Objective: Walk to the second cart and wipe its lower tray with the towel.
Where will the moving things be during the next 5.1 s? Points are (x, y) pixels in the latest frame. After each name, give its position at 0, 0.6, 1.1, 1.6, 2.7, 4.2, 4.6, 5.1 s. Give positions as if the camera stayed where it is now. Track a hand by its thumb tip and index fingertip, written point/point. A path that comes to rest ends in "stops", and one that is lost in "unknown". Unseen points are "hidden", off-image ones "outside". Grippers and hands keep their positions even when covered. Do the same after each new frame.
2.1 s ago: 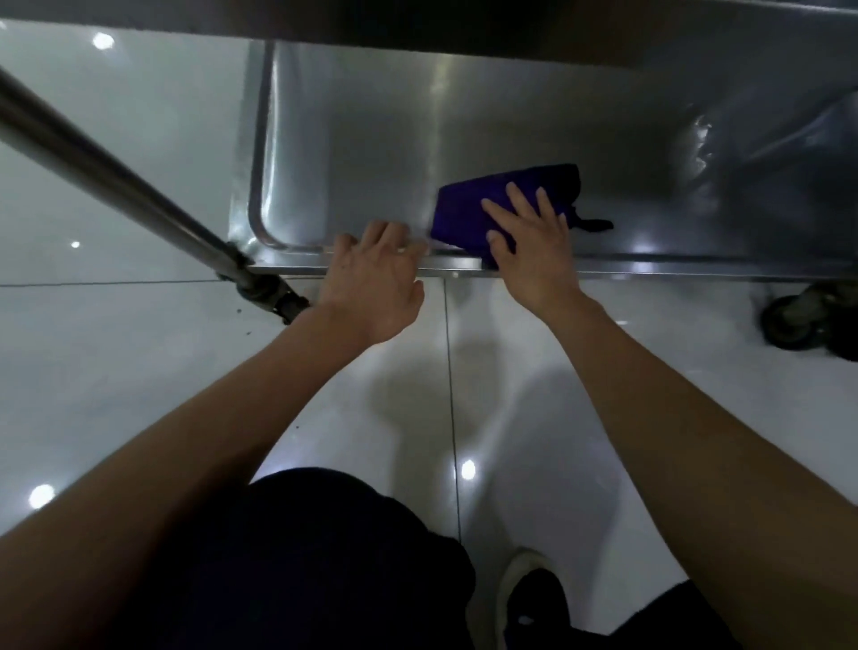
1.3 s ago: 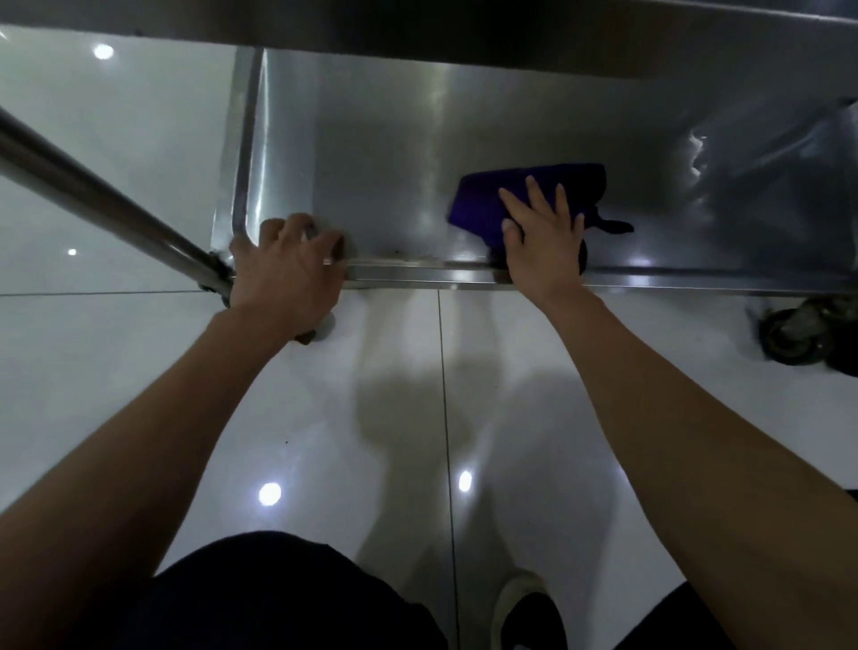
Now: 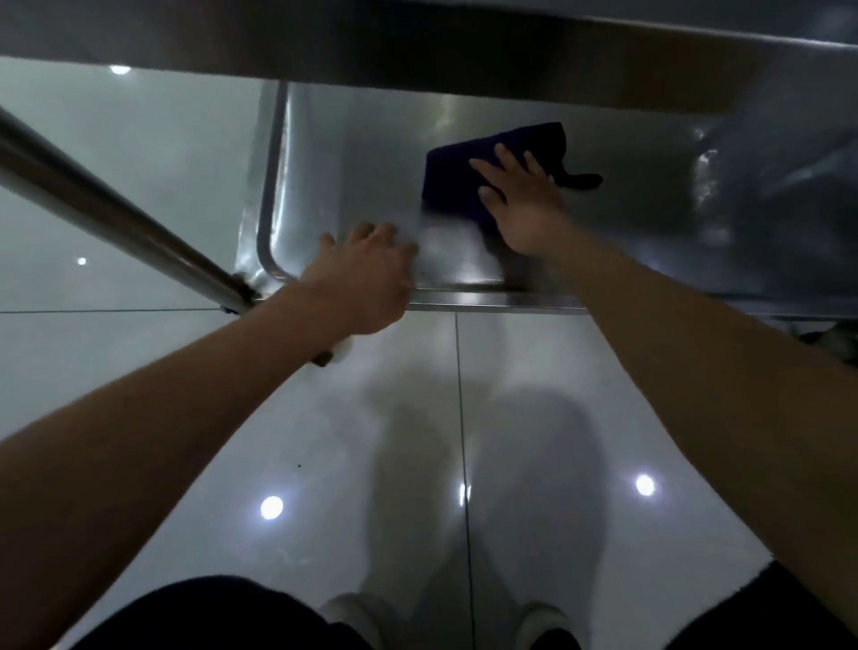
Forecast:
purple towel: (496, 170) (573, 224) (611, 266) (610, 266) (813, 272) (659, 213) (821, 225) (853, 221)
left hand: (404, 279)/(409, 256) (528, 332)/(534, 293) (529, 349)/(536, 284) (537, 350)/(538, 293) (738, 360)/(704, 319) (627, 304)/(609, 282) (714, 301)/(692, 283) (713, 293)/(697, 270)
right hand: (485, 188)/(476, 162) (567, 249)/(550, 220) (606, 289)/(593, 260) (603, 297)/(599, 256) (793, 302)/(767, 267) (649, 236)/(631, 204) (808, 244)/(796, 214) (837, 229)/(831, 198)

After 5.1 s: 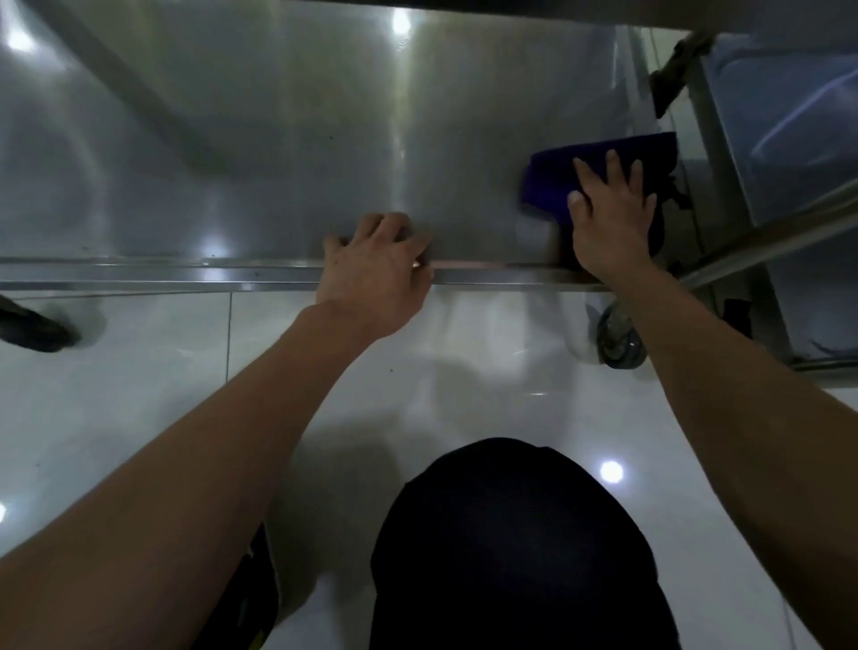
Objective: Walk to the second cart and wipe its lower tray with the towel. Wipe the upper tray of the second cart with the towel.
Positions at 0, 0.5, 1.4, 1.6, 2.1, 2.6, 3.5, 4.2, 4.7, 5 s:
purple towel: (601, 184) (456, 133) (461, 133) (559, 152) (605, 239) (506, 256) (256, 246) outside hidden hidden
left hand: (422, 267)/(419, 243) (310, 247)/(310, 228) (373, 267)/(379, 235) (457, 293)/(460, 261) (462, 309)/(476, 270) (402, 310)/(399, 280) (148, 312)/(159, 280) unknown
right hand: (581, 193)/(583, 159) (435, 146)/(434, 113) (447, 150)/(442, 119) (545, 172)/(545, 140) (590, 267)/(590, 232) (483, 294)/(486, 247) (246, 293)/(234, 247) outside unknown

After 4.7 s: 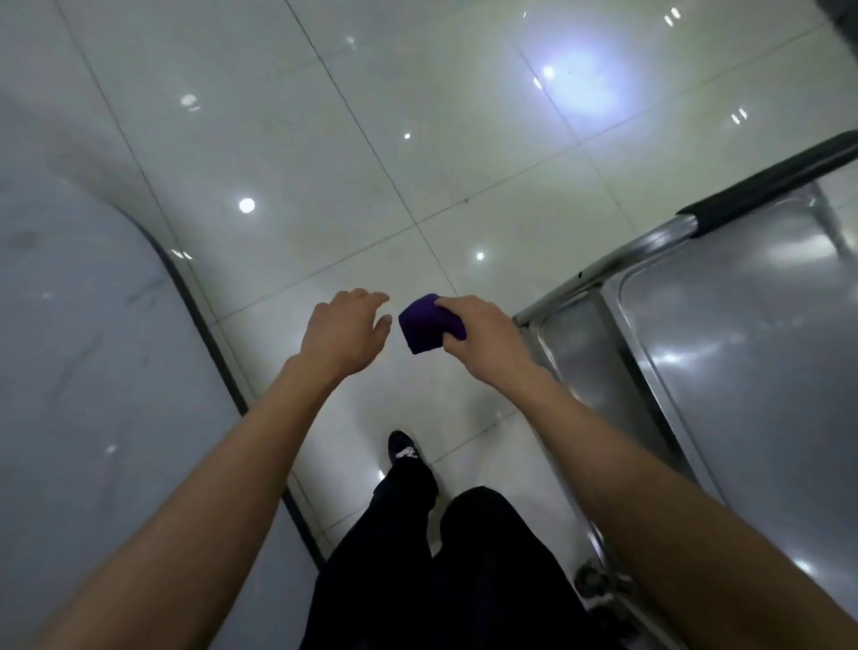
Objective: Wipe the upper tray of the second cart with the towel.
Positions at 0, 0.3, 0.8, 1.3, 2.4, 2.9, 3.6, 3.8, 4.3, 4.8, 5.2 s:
purple towel: (430, 323) (431, 230) (382, 79) outside outside outside outside outside outside outside outside
left hand: (386, 313)/(382, 293) (363, 225)/(359, 207) (321, 75)/(315, 65) outside outside outside outside outside outside outside outside
right hand: (447, 337)/(439, 300) (449, 244)/(442, 206) (401, 91)/(392, 62) outside outside outside outside outside outside outside outside

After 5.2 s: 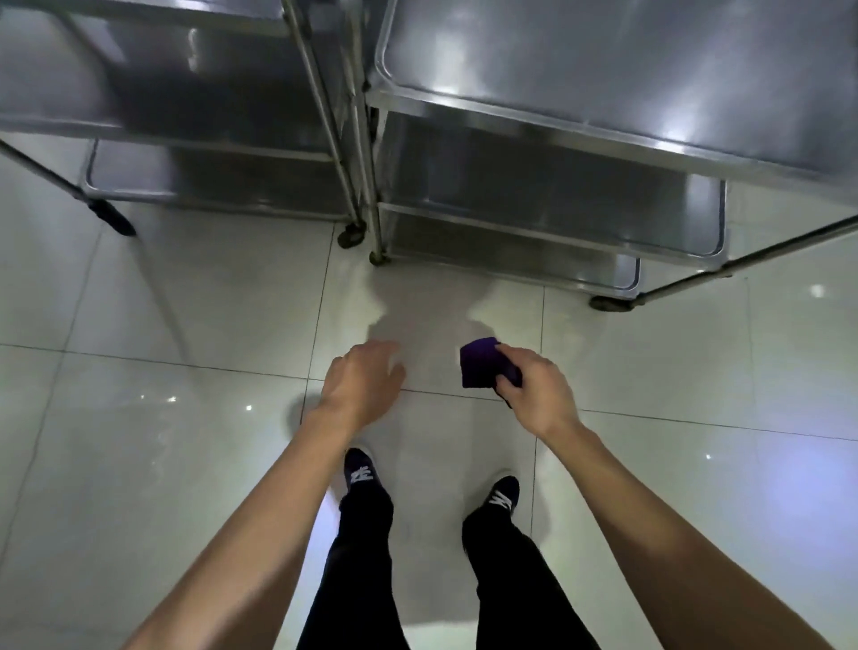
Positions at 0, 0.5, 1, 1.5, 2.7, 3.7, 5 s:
purple towel: (488, 365) (444, 289) (443, 252) (441, 251) (445, 248) (487, 251) (456, 221)
left hand: (397, 361)/(400, 344) (391, 293)/(392, 287) (406, 269)/(408, 255) (401, 269)/(400, 259) (404, 272)/(403, 259) (435, 274)/(438, 255) (428, 266)/(428, 256)
right hand: (500, 380)/(496, 346) (450, 300)/(449, 280) (449, 259)/(451, 242) (434, 254)/(435, 246) (435, 254)/(434, 242) (477, 255)/(479, 240) (446, 225)/(447, 211)

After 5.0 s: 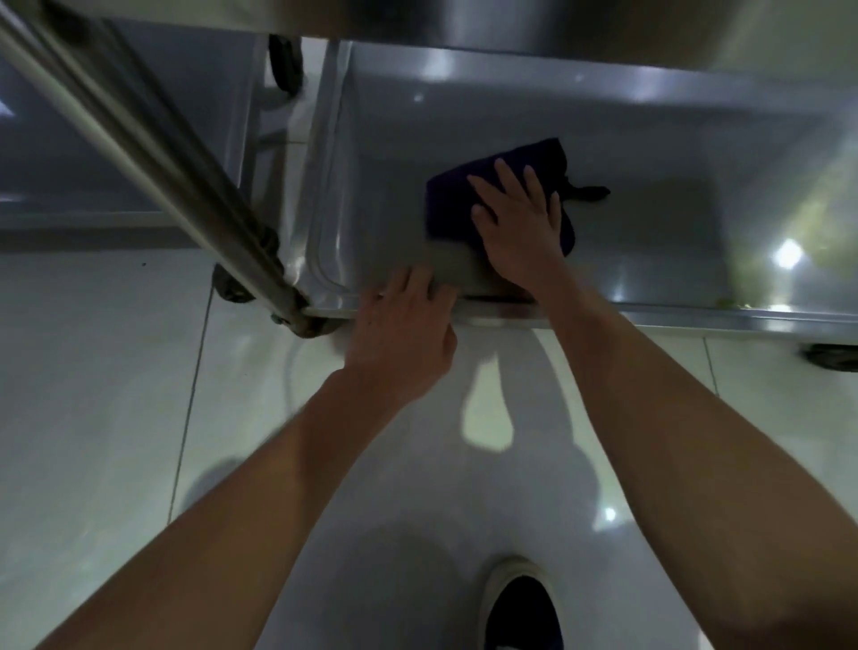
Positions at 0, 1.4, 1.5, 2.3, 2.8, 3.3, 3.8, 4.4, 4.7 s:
purple towel: (500, 196) (610, 277) (608, 277) (854, 279) outside (780, 237) (585, 216) (755, 198) outside
left hand: (444, 325)/(439, 297) (529, 391)/(519, 339) (537, 380)/(529, 331) (775, 349)/(781, 309) (833, 345)/(827, 318) (642, 299)/(635, 279) (554, 306)/(545, 289) (712, 282)/(699, 270) (807, 279)/(793, 266)
right hand: (477, 207)/(473, 176) (573, 316)/(577, 265) (555, 298)/(555, 253) (832, 296)/(836, 259) outside (753, 248)/(756, 209) (563, 228)/(554, 194) (739, 207)/(740, 175) outside

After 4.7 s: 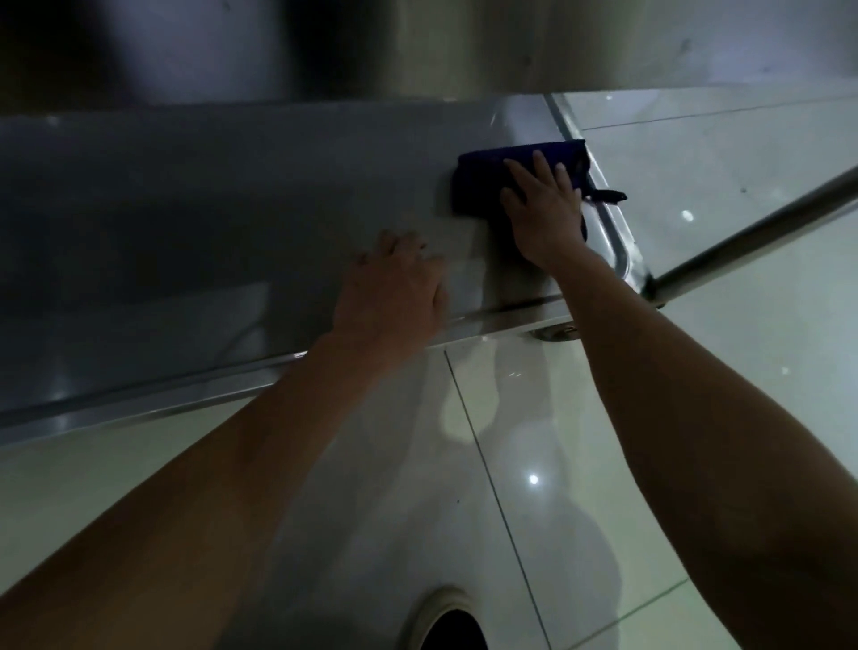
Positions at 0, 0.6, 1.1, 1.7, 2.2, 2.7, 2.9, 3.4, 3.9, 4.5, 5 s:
purple towel: (523, 188) (579, 245) (506, 297) (292, 337) (299, 307) (311, 236) (312, 229) (426, 215) (496, 197) (360, 135) (343, 204)
left hand: (438, 282)/(435, 268) (460, 307)/(439, 264) (307, 392)/(304, 351) outside/(6, 472) (121, 403)/(110, 347) (174, 356)/(175, 318) (229, 335)/(230, 313) (348, 316)/(344, 296) (363, 280)/(353, 258) (289, 289)/(289, 265) (296, 318)/(287, 307)
right hand: (507, 190)/(511, 161) (566, 253)/(561, 231) (484, 312)/(489, 272) (254, 372)/(272, 316) (278, 330)/(279, 282) (290, 251)/(292, 209) (292, 248)/(292, 206) (413, 231)/(415, 194) (477, 203)/(483, 171) (334, 150)/(337, 111) (326, 235)/(320, 191)

